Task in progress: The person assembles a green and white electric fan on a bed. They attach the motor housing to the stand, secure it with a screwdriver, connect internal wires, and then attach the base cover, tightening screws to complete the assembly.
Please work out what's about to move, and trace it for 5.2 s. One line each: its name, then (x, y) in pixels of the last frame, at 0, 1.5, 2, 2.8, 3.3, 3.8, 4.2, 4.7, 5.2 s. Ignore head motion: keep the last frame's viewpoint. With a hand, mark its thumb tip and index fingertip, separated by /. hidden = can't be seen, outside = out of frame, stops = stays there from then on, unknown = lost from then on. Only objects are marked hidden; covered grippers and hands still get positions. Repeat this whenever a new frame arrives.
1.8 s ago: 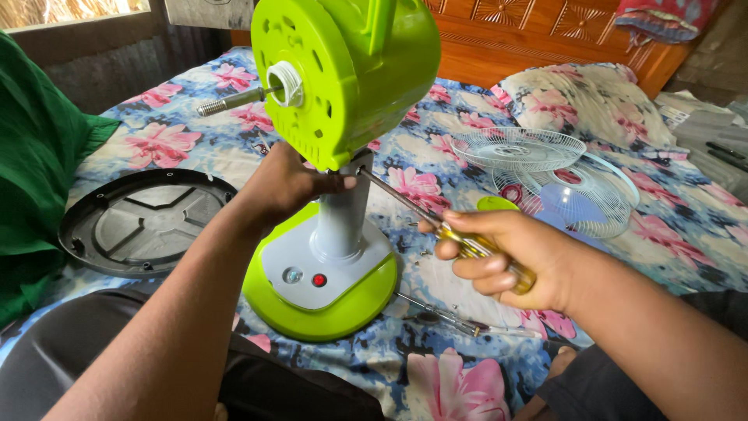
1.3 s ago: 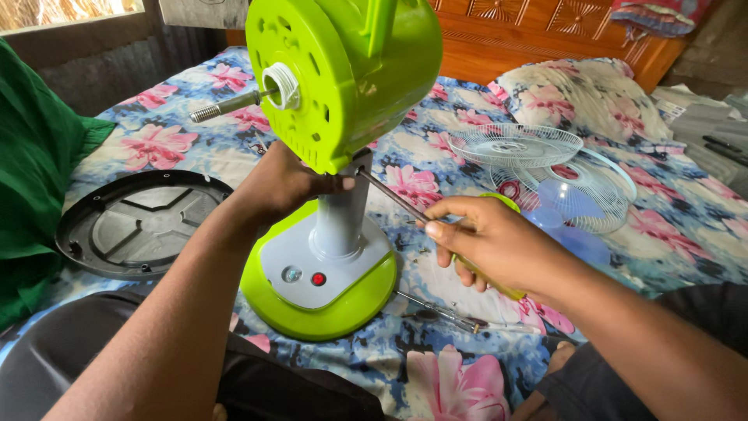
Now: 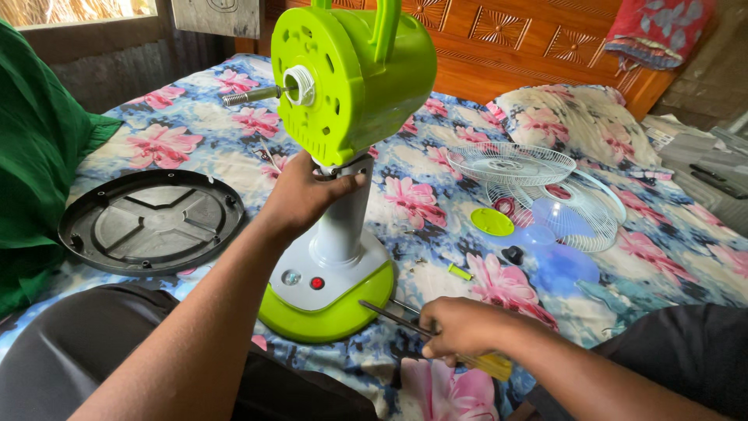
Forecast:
yellow-handled screwdriver: (442, 341) (411, 394) stops
small clear tester screwdriver: (408, 308) (408, 308) (408, 308) (408, 308) (408, 308) (445, 325) (447, 318) stops
small green plastic knob: (460, 272) (490, 273) (475, 272) stops
left hand: (358, 182)/(349, 154) (353, 173)/(346, 161) (353, 175)/(347, 164) (351, 174)/(344, 169) (352, 177)/(344, 177) (350, 177)/(343, 173) (350, 178)/(343, 177) (349, 177)/(342, 174) (350, 177)/(339, 183)
right hand: (429, 353)/(429, 339) (482, 260)/(476, 255) (422, 277)/(419, 270) (455, 321)/(460, 320) (458, 253)/(453, 254) (419, 324)/(428, 321) (453, 280)/(459, 283) (459, 280)/(473, 282) (450, 259)/(448, 252)

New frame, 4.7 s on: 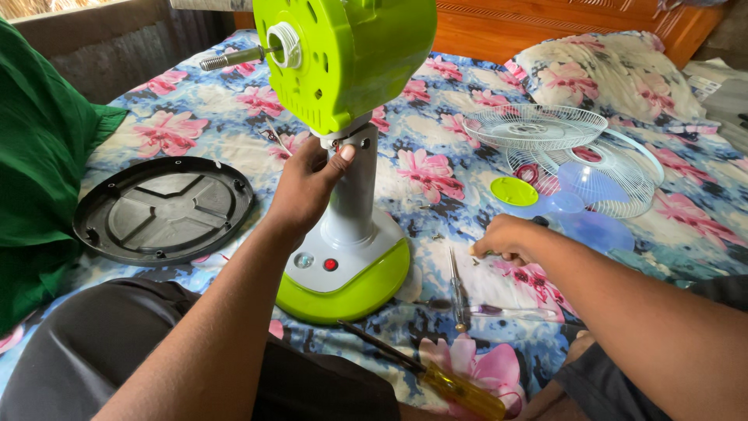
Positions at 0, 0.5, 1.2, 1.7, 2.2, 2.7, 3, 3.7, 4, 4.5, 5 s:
bunch of small metal screws: hidden hidden hidden hidden (466, 217) (462, 215) (458, 209) (478, 220) (492, 225) (514, 233) hidden
right hand: (474, 255)/(489, 255) (463, 233)/(461, 227) (444, 233)/(448, 237) (419, 308)/(424, 303) (460, 211)/(453, 219) (460, 207)/(456, 212) (461, 197)/(458, 206) (473, 198)/(466, 207) (498, 199)/(494, 196) (519, 215)/(507, 223) (571, 202)/(538, 205)

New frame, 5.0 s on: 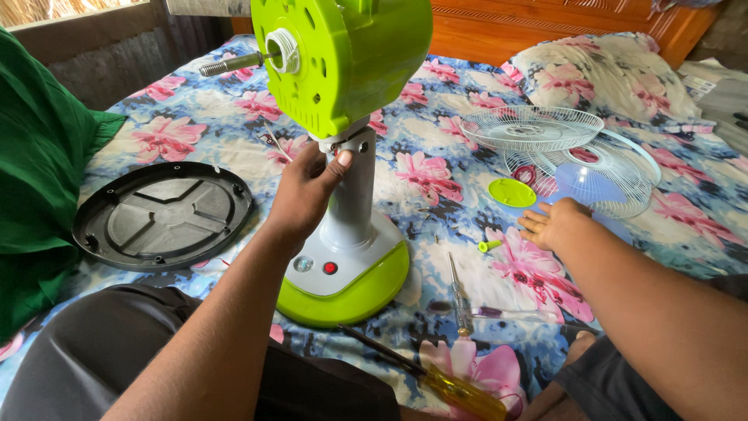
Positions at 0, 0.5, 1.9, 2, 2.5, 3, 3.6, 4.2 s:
green and white fan body: (353, 181) (353, 181) (302, 125) (295, 118) (282, 122) (241, 131) (231, 137) (290, 164)
red, black and white wires: hidden hidden hidden (413, 257) (413, 257) (388, 258) (403, 244) (408, 245)
left hand: (348, 157)/(343, 156) (348, 158)/(343, 153) (362, 165)/(356, 164) (355, 158)/(352, 159) (338, 141)/(319, 140) (281, 123)/(339, 133) (253, 135)/(311, 127) (318, 153)/(361, 160)
right hand: (569, 202)/(536, 205) (581, 201)/(563, 194) (439, 161)/(408, 174) (443, 149)/(400, 164) (429, 150)/(381, 171) (406, 257)/(397, 243) (412, 289)/(406, 282) (409, 211)/(406, 209)

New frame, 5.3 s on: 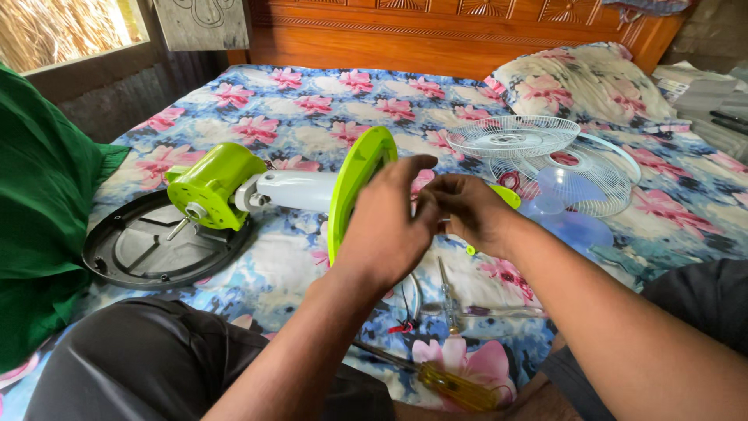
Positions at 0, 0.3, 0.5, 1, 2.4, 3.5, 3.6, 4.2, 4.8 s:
red, black and white wires: (409, 302) (411, 293) (410, 300) (410, 240) (408, 222) (409, 218) stops
left hand: (419, 199)/(420, 165) (414, 208)/(410, 205) (405, 195)/(399, 194) (400, 202)/(393, 196) (408, 224)/(401, 217) (403, 226)/(401, 211) (402, 227)/(400, 213) (402, 224)/(400, 210) (404, 224)/(398, 207)
right hand: (426, 190)/(423, 199) (432, 201)/(432, 208) (419, 289)/(406, 284) (426, 237)/(421, 239) (426, 219)/(418, 219) (424, 222)/(428, 233) (425, 228)/(426, 223) (425, 230)/(430, 232) (418, 217)/(424, 234)

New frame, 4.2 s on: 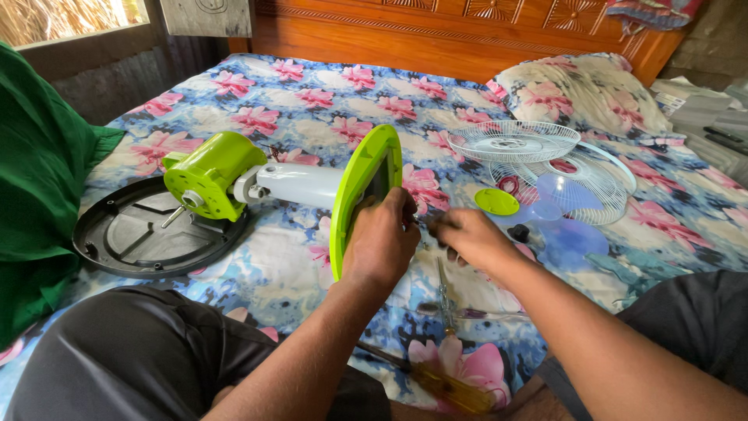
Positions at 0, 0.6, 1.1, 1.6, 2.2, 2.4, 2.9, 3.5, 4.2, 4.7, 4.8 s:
red, black and white wires: (421, 220) (420, 216) (417, 212) (414, 213) (415, 216) (413, 216) (389, 225) (422, 225) (420, 234) (417, 248) (384, 240)
left hand: (410, 224)/(408, 210) (411, 223)/(407, 206) (409, 221)/(405, 206) (408, 221)/(404, 205) (405, 219)/(404, 206) (404, 217)/(403, 206) (463, 269)/(460, 232) (407, 234)/(420, 245) (399, 235)/(410, 239) (409, 248)/(411, 257) (413, 256)/(409, 261)
right hand: (429, 231)/(434, 233) (424, 217)/(428, 235) (424, 221)/(422, 223) (425, 219)/(421, 220) (421, 229)/(421, 214) (424, 223)/(421, 216) (435, 217)/(428, 226) (442, 212)/(449, 229) (442, 219)/(444, 233) (427, 210)/(420, 209) (410, 244)/(398, 247)

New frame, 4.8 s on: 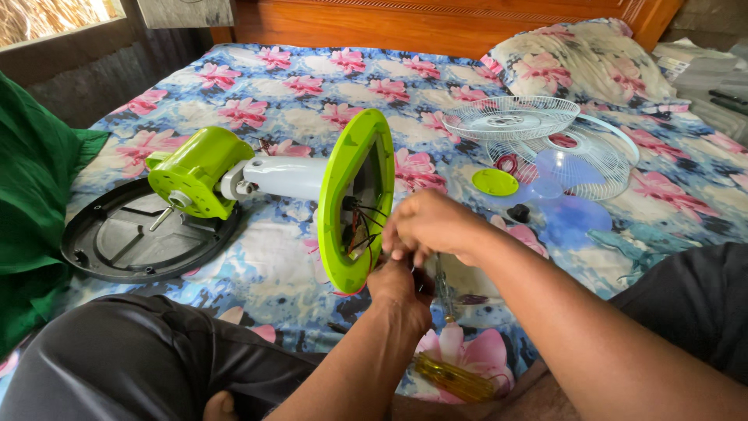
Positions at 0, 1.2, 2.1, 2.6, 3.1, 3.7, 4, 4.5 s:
red, black and white wires: (374, 228) (377, 223) (396, 222) (422, 233) (419, 234) (421, 235) (417, 243) (417, 242)
left hand: (405, 243)/(401, 248) (436, 246)/(426, 237) (411, 270)/(410, 272) (388, 187)/(399, 197) (394, 190)/(403, 201) (400, 201)/(410, 210) (398, 193)/(410, 207) (394, 193)/(401, 202)
right hand: (400, 231)/(389, 235) (450, 243)/(437, 244) (414, 209)/(413, 212) (415, 182)/(417, 185) (410, 185)/(409, 189) (413, 185)/(413, 191) (413, 195)/(412, 203) (411, 207)/(409, 191)

